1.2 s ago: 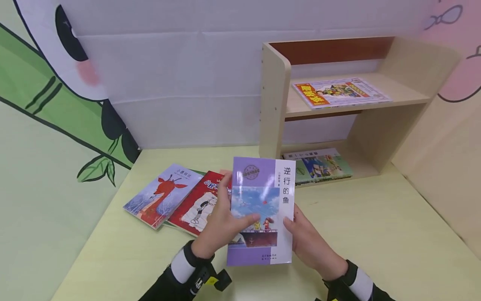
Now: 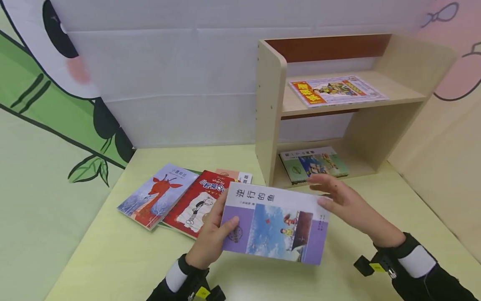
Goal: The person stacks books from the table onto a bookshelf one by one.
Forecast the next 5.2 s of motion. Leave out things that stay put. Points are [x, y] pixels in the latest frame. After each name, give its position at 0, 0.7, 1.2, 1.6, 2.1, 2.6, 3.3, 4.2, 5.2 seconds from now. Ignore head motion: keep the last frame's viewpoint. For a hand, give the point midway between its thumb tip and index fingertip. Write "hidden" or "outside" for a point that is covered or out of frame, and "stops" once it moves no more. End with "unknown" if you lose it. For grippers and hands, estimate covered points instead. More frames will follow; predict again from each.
purple and white paperback book: [276, 223] [298, 208] [320, 207] [323, 192] [320, 181] [317, 177] [314, 168] [313, 164] [312, 162]
left hand: [229, 202] [250, 198] [279, 196] [285, 189] [285, 183] [290, 184] [288, 185] [288, 187] [289, 181]
right hand: [304, 192] [325, 198] [340, 203] [342, 188] [337, 178] [336, 174] [337, 171] [327, 172] [328, 170]

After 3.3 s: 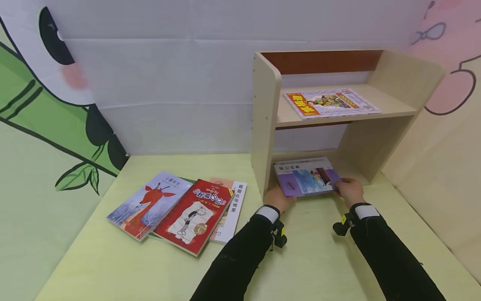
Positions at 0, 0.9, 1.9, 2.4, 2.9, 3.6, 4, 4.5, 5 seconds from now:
left hand: [282, 195] [282, 197] [283, 190] [285, 193] [278, 204] [220, 199] [148, 190] [110, 200] [117, 206]
right hand: [331, 181] [322, 182] [322, 179] [324, 177] [311, 181] [259, 210] [250, 227] [258, 232] [264, 236]

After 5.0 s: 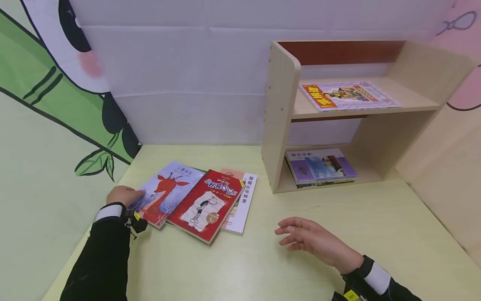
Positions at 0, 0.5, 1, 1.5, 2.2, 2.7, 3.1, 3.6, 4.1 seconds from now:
blue book with red deer cover: [166, 192] [166, 185] [187, 179] [244, 201] [292, 190] [281, 230] [285, 239] [273, 220] [296, 208]
left hand: [131, 194] [137, 173] [162, 162] [210, 181] [241, 197] [232, 181] [250, 212] [228, 203] [248, 193]
right hand: [276, 228] [282, 226] [289, 227] [272, 221] [288, 205] [298, 222] [295, 224] [300, 220] [324, 209]

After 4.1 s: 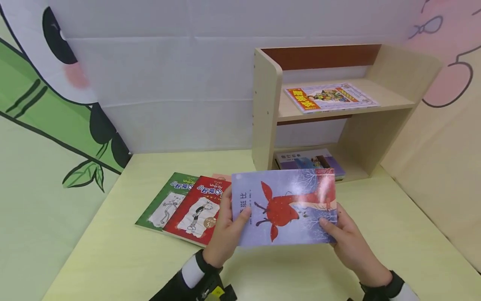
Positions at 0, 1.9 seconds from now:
blue book with red deer cover: [284, 207] [339, 97]
left hand: [238, 196] [300, 111]

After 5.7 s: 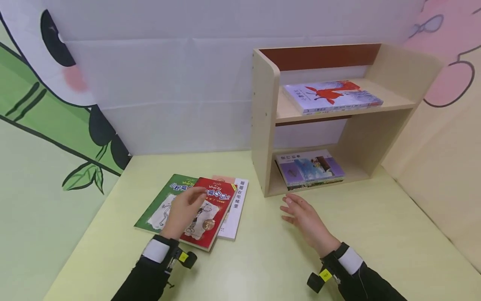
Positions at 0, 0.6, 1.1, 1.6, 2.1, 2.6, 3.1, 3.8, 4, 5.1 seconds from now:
red Wimpy Kid book: [205, 213] [202, 212] [214, 213] [231, 220] [237, 223] [244, 217] [258, 212] [275, 254] [272, 251] [322, 209]

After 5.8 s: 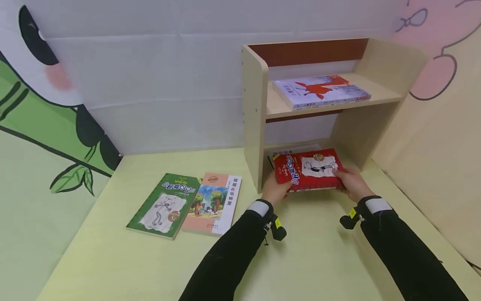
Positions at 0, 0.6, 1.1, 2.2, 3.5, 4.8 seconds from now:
red Wimpy Kid book: [310, 170] [307, 170] [307, 169] [308, 167] [305, 161] [302, 158]
right hand: [327, 167] [325, 168] [330, 167] [323, 175] [318, 165] [320, 171]

